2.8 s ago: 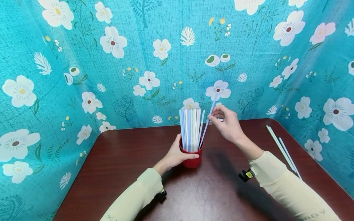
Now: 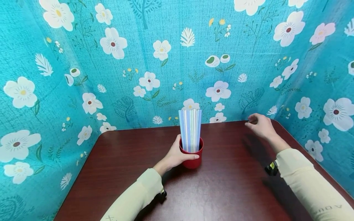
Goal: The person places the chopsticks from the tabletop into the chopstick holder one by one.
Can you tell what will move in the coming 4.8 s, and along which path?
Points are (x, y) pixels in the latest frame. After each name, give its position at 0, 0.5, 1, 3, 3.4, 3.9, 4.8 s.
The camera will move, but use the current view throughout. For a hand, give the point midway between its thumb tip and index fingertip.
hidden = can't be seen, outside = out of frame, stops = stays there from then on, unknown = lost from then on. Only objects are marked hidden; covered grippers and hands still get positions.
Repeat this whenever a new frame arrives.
pale green straw-like chopstick: (276, 141) (273, 136) (271, 132) (253, 156) (251, 159) (251, 157) (236, 142)
right hand: (250, 121) (265, 129) (276, 134) (252, 143) (251, 144) (251, 142) (238, 128)

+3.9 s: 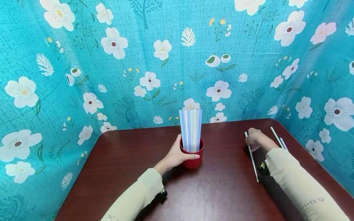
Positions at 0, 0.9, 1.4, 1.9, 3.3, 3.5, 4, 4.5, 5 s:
pale green straw-like chopstick: (252, 157) (236, 142) (229, 130) (223, 123) (205, 122) (203, 124) (200, 128) (197, 131) hidden
right hand: (252, 142) (239, 128) (234, 116) (229, 108) (210, 112) (207, 114) (203, 119) (200, 124) (203, 123)

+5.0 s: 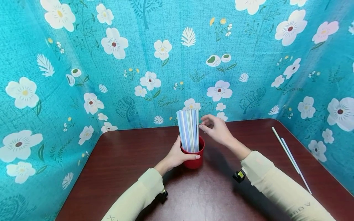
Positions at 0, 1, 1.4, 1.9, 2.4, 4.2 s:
pale green straw-like chopstick: (285, 150) (285, 150) (281, 142) (278, 135) (275, 131) hidden
right hand: (204, 123) (249, 123) (267, 130) (275, 137) (279, 139) unknown

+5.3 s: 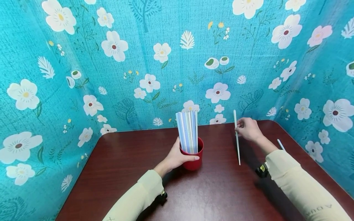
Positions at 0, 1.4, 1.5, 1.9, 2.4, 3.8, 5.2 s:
pale green straw-like chopstick: (237, 138) (210, 118) (207, 122) (202, 128) (198, 132) hidden hidden
right hand: (239, 127) (215, 111) (213, 114) (205, 125) (201, 130) (246, 127) unknown

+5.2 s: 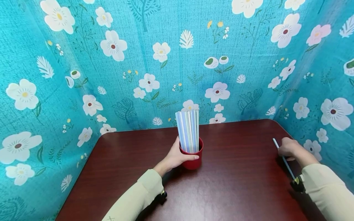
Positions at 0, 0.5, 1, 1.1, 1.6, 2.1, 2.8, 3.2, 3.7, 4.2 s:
blue straw-like chopstick: hidden hidden (270, 160) (267, 159) (253, 150) (241, 141) (224, 118) (217, 117) (208, 125) (203, 128)

